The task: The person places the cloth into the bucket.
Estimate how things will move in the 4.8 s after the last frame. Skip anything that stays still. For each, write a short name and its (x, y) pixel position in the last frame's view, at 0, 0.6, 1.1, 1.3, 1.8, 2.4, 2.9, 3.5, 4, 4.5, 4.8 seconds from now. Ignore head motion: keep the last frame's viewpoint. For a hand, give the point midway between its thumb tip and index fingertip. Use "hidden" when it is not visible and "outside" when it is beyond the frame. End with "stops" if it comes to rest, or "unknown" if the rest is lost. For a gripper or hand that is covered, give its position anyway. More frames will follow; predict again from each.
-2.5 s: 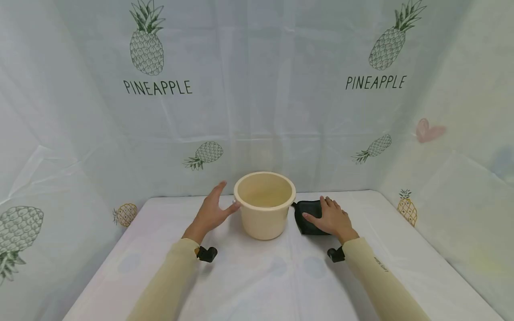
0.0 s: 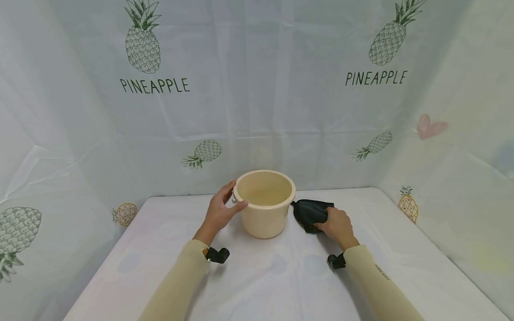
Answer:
black cloth pouch: (313, 215) (313, 214) (313, 211) (312, 207) (314, 197) (317, 183) (319, 172) (320, 161) (320, 158) (306, 159) (293, 159)
right hand: (324, 222) (327, 221) (327, 218) (326, 213) (328, 204) (333, 189) (335, 177) (338, 165) (339, 162) (323, 163) (310, 163)

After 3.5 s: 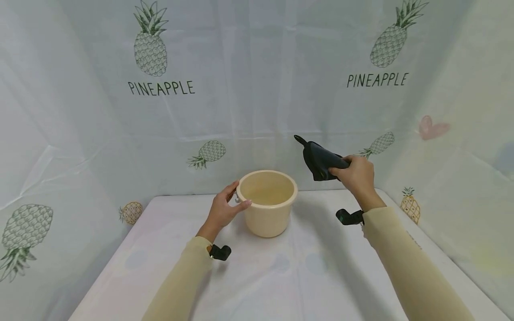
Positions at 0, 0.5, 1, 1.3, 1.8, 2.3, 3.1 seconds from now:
black cloth pouch: (322, 161) (322, 159) (308, 159) (295, 159) (275, 162) (266, 164) (267, 201)
right hand: (339, 166) (340, 163) (325, 163) (312, 164) (291, 166) (279, 168) (278, 168)

